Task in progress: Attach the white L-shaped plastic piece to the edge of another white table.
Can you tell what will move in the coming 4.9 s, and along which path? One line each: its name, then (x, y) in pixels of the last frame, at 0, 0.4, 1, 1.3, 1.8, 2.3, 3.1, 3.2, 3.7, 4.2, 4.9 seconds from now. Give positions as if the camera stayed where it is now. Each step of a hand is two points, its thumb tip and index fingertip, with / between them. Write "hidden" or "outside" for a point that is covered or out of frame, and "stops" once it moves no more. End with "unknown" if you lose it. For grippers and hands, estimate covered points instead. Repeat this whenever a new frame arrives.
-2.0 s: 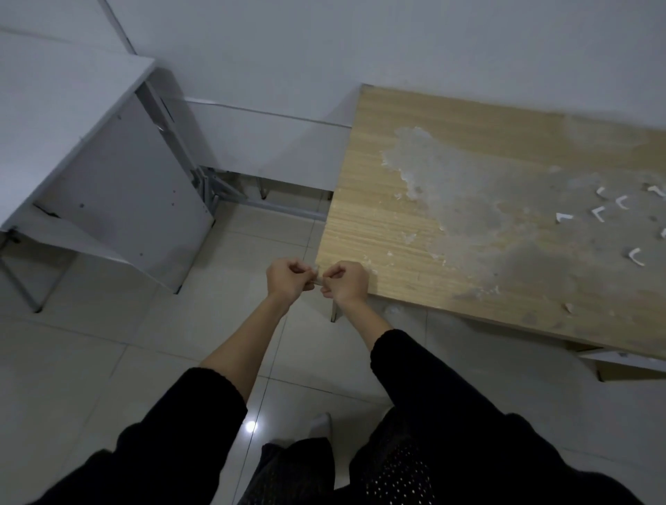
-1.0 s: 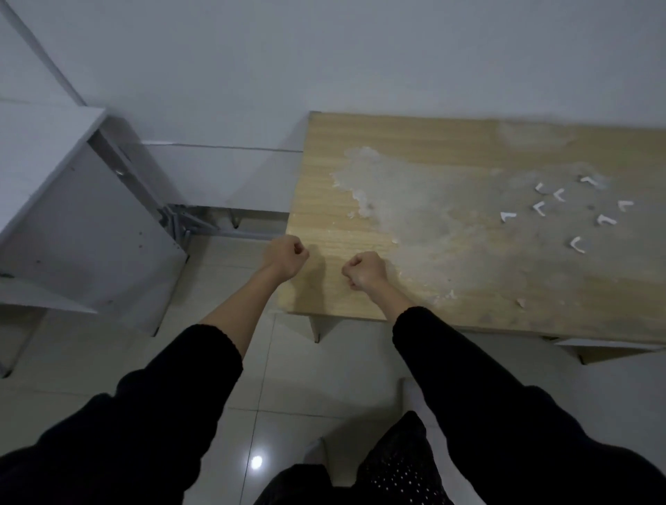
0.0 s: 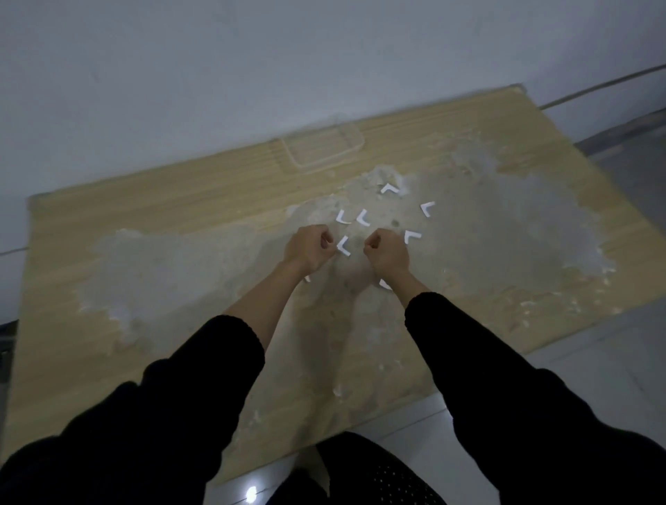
L-shaped plastic corner guard: (342, 246) (346, 244) (352, 233) (349, 234) (322, 248) (290, 249) outside outside outside outside outside
white L-shaped backing paper: hidden hidden hidden hidden (339, 242) (344, 261) (344, 261) (344, 261) hidden hidden hidden
left hand: (334, 247)/(330, 246) (352, 245)/(342, 243) (353, 235)/(348, 233) (344, 235)/(342, 235) (319, 241)/(318, 240) (289, 251)/(292, 247) outside outside outside outside outside
right hand: (371, 247)/(369, 249) (373, 243)/(373, 242) (362, 236)/(357, 232) (351, 237)/(345, 233) (352, 234)/(344, 239) (350, 238)/(348, 228) outside outside outside outside outside

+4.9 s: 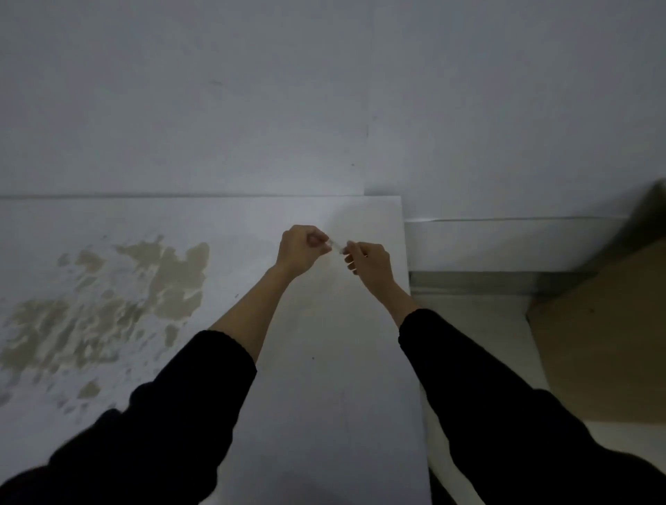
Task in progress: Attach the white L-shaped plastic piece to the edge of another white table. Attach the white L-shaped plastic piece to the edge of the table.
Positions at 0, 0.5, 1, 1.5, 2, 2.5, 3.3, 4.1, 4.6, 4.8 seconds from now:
L-shaped plastic corner guard: (336, 246) (395, 197) (403, 198) (403, 202) (404, 200) (399, 202) (399, 202) hidden hidden hidden
left hand: (328, 248)/(324, 242) (390, 200)/(393, 192) (399, 195)/(403, 194) (393, 195)/(403, 196) (403, 210)/(401, 201) (401, 205)/(389, 215) (600, 230)/(578, 227) outside outside outside
right hand: (350, 243)/(342, 257) (397, 235)/(407, 235) (396, 235)/(401, 249) (395, 235)/(400, 248) (395, 233)/(401, 247) (393, 241)/(404, 249) (633, 263)/(656, 258) outside outside outside

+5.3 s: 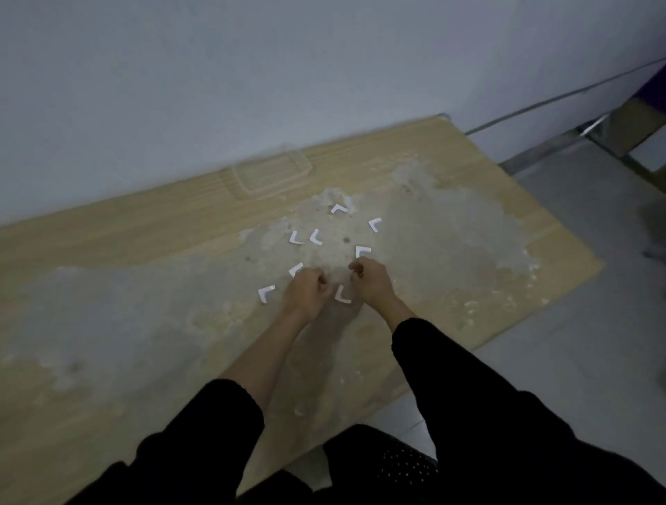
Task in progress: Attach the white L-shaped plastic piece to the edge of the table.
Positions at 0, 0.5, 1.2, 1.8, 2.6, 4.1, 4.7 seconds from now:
L-shaped plastic corner guard: (341, 296) (345, 292) (348, 276) (321, 280) (258, 293) hidden hidden
left hand: (333, 284)/(325, 291) (343, 285)/(338, 294) (344, 273)/(337, 277) (314, 271)/(316, 276) (248, 284)/(254, 281) unknown
right hand: (357, 275)/(352, 269) (360, 273)/(353, 270) (346, 272)/(346, 270) (341, 271)/(337, 271) (304, 261)/(294, 255) unknown

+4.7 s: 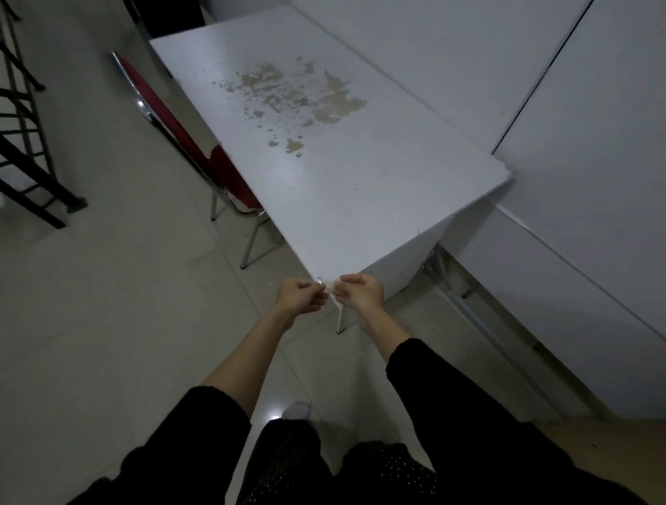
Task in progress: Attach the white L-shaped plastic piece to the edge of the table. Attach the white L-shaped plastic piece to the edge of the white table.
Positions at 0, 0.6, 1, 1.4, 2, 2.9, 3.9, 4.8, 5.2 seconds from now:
L-shaped plastic corner guard: (329, 286) (316, 280) (315, 284) (317, 281) (316, 280) (308, 280) hidden hidden hidden
left hand: (324, 283)/(327, 289) (318, 281)/(313, 285) (317, 285)/(314, 288) (319, 283)/(313, 285) (318, 270)/(308, 279) (415, 309)/(410, 304) unknown
right hand: (335, 284)/(341, 280) (329, 284)/(332, 281) (332, 292)/(331, 288) (329, 288)/(331, 286) (329, 285)/(333, 287) (458, 342)/(451, 349) unknown

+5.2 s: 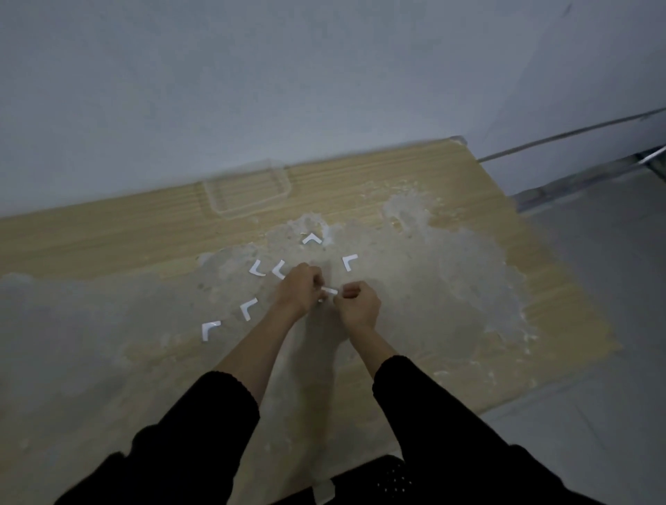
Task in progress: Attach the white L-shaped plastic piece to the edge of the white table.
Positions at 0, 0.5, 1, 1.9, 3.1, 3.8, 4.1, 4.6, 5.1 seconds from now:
L-shaped plastic corner guard: (328, 292) (327, 293) (310, 298) (203, 297) hidden hidden hidden hidden hidden
white L-shaped backing paper: hidden hidden (320, 290) (311, 306) hidden hidden hidden hidden hidden
left hand: (321, 291)/(319, 288) (325, 292)/(319, 292) (311, 291)/(303, 293) (205, 285)/(192, 296) unknown
right hand: (336, 298)/(342, 292) (334, 293)/(329, 288) (329, 294)/(323, 295) (199, 298)/(205, 289) unknown

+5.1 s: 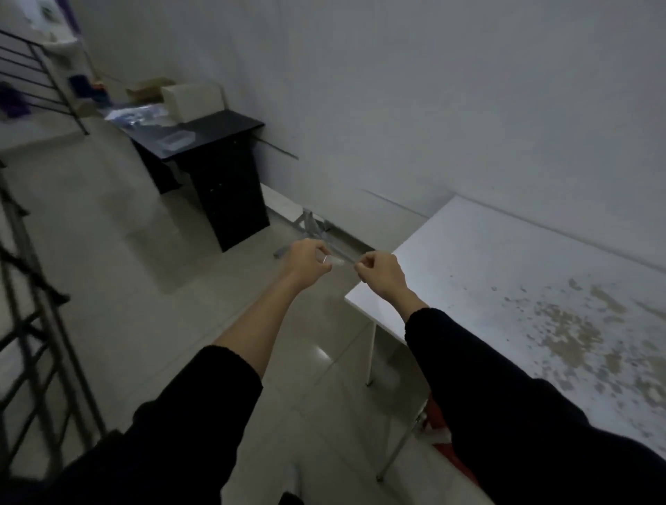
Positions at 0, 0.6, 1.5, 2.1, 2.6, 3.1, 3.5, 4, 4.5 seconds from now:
L-shaped plastic corner guard: (333, 259) (374, 206) (447, 183) (451, 193) (453, 198) (457, 200) (457, 200) (459, 199) (463, 202)
white table with worn top: (557, 328) (557, 328) (557, 328) (558, 357) (559, 357) (559, 353) (555, 353) (555, 355) (560, 357)
left hand: (331, 267)/(329, 260) (370, 208)/(372, 203) (444, 183)/(444, 181) (449, 193)/(448, 192) (449, 197)/(450, 198) (458, 199)/(453, 200) (457, 198)/(453, 200) (459, 199)/(454, 203) (462, 197)/(449, 207)
right hand: (361, 269)/(360, 279) (390, 219)/(391, 230) (432, 216)/(432, 217) (427, 218)/(434, 227) (424, 221)/(430, 230) (424, 218)/(431, 227) (425, 217)/(431, 227) (425, 218)/(431, 228) (428, 222)/(430, 232)

